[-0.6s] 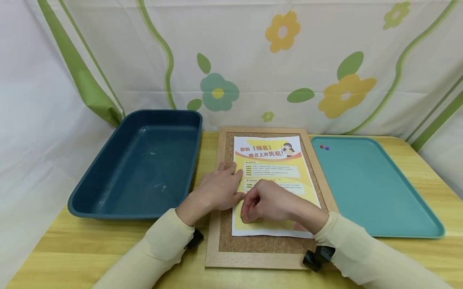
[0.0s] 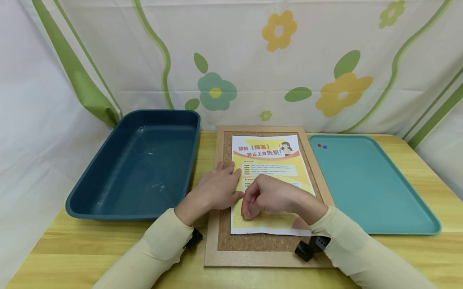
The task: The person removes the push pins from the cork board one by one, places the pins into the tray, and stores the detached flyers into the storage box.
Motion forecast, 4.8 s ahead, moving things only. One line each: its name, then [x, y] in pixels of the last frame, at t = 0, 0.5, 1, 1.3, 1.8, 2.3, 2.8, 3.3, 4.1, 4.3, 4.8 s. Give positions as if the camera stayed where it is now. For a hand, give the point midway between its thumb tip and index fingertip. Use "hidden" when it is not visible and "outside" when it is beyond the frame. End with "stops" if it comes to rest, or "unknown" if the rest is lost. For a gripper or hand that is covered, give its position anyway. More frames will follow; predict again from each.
dark blue push pin: hidden hidden hidden hidden [257, 190] [265, 178] [273, 169] [277, 164] [289, 154] [291, 153] [298, 149]
right hand: [245, 219] [246, 219] [248, 216] [250, 210] [260, 192] [268, 180] [274, 171] [277, 164] [291, 152] [293, 151] [299, 147]

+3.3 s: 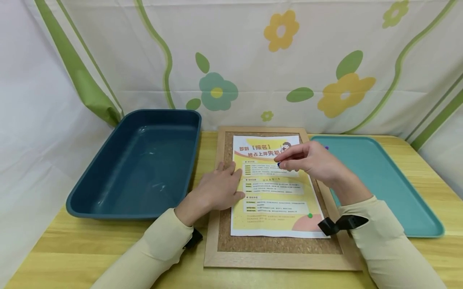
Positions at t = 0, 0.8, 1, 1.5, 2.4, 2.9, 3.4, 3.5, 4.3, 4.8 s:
dark blue push pin: [279, 165] [290, 155] [292, 153] [300, 150] [318, 142] [324, 143] [326, 146] [327, 147] [329, 153] [329, 154]
right hand: [278, 165] [292, 153] [294, 151] [300, 147] [319, 139] [326, 140] [327, 144] [327, 145] [331, 151] [331, 151]

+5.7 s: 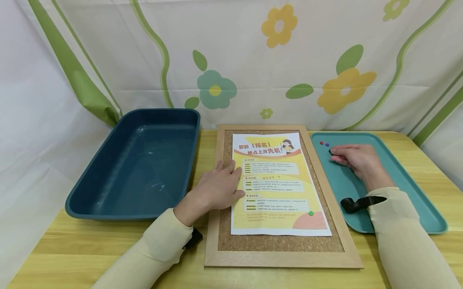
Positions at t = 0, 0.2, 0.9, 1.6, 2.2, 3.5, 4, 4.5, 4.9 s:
right hand: [333, 149] [333, 149] [332, 145] [324, 143] [317, 145] [308, 183] [308, 206] [311, 217] [311, 218]

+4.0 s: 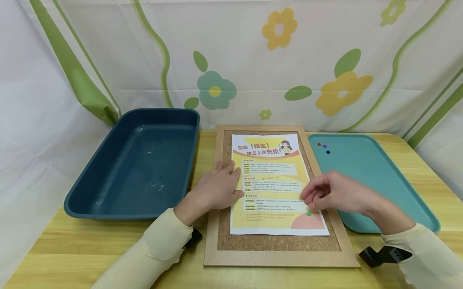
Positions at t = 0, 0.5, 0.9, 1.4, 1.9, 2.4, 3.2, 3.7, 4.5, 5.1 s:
green push pin: [309, 213] [309, 213] [309, 214] hidden hidden hidden hidden [304, 203] [315, 175] [324, 158]
right hand: [307, 206] [309, 217] [309, 218] [311, 218] [312, 218] [313, 218] [312, 214] [306, 207] [316, 177] [326, 157]

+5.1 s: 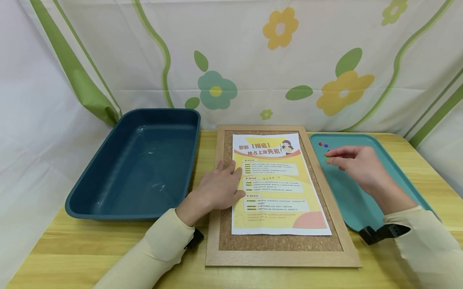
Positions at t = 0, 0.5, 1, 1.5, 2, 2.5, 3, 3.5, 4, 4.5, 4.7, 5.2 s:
green push pin: [326, 158] [333, 152] [333, 153] [332, 154] hidden hidden hidden hidden hidden hidden hidden hidden
right hand: [327, 157] [331, 150] [332, 151] [335, 152] [335, 153] [334, 153] [335, 153] [326, 144] [303, 137] [300, 138] [300, 141] [301, 142]

